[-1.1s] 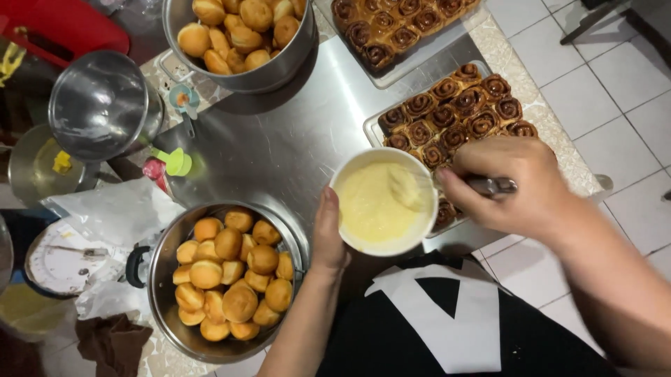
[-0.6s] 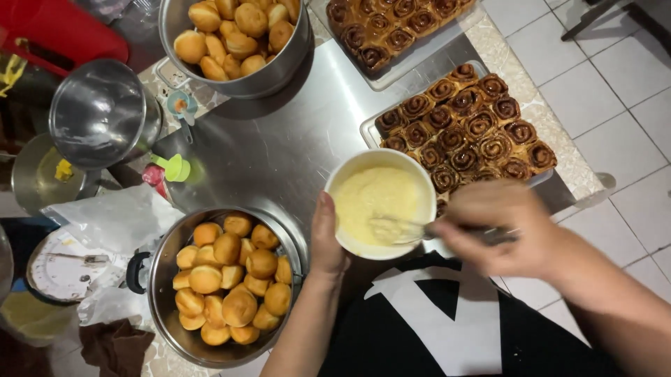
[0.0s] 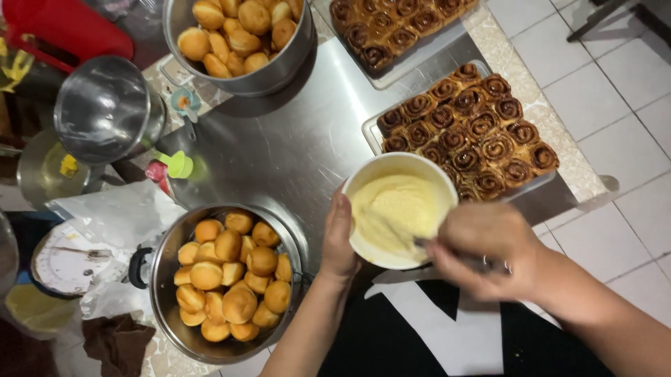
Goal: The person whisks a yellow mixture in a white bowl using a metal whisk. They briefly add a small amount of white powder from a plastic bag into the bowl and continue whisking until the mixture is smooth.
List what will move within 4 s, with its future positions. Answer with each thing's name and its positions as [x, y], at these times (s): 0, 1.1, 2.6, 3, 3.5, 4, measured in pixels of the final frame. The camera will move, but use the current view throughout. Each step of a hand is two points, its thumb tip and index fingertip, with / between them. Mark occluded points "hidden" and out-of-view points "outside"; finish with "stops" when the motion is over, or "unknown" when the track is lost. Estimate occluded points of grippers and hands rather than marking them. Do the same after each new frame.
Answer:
white bowl of yellow mixture: [399, 209] [383, 196] [494, 235] [596, 326] outside outside
metal whisk: [428, 244] [414, 218] [639, 309] outside outside outside
left hand: [342, 198]/[364, 179] [324, 192]/[359, 174] [445, 204]/[463, 186] [558, 281]/[569, 260] outside outside
right hand: [441, 240]/[450, 257] [419, 220]/[425, 227] [660, 315]/[661, 324] outside outside outside

